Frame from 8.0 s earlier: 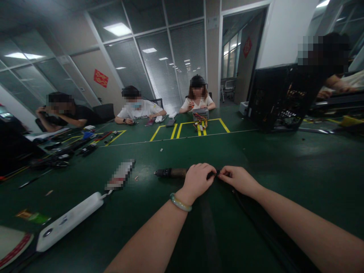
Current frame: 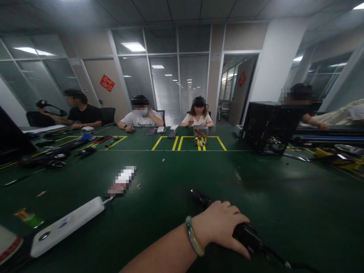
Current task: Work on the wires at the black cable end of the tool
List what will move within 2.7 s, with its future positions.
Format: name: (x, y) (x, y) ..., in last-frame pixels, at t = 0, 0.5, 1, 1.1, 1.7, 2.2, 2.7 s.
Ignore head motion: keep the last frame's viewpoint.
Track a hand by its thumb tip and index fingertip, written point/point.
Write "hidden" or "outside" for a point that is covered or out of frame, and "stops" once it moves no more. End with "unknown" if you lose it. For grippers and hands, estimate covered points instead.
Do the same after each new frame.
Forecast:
electric screwdriver: (225, 218) (206, 200) (185, 190) (185, 190) (185, 188) stops
black cable: hidden (279, 207) (253, 203) (251, 204) (242, 199) (235, 203) (233, 212)
left hand: (253, 260)/(251, 223) (229, 219)/(224, 196) (204, 205)/(204, 186) (203, 205)/(203, 187) (207, 199)/(206, 183) (213, 193)/(215, 187) (214, 193)/(213, 185)

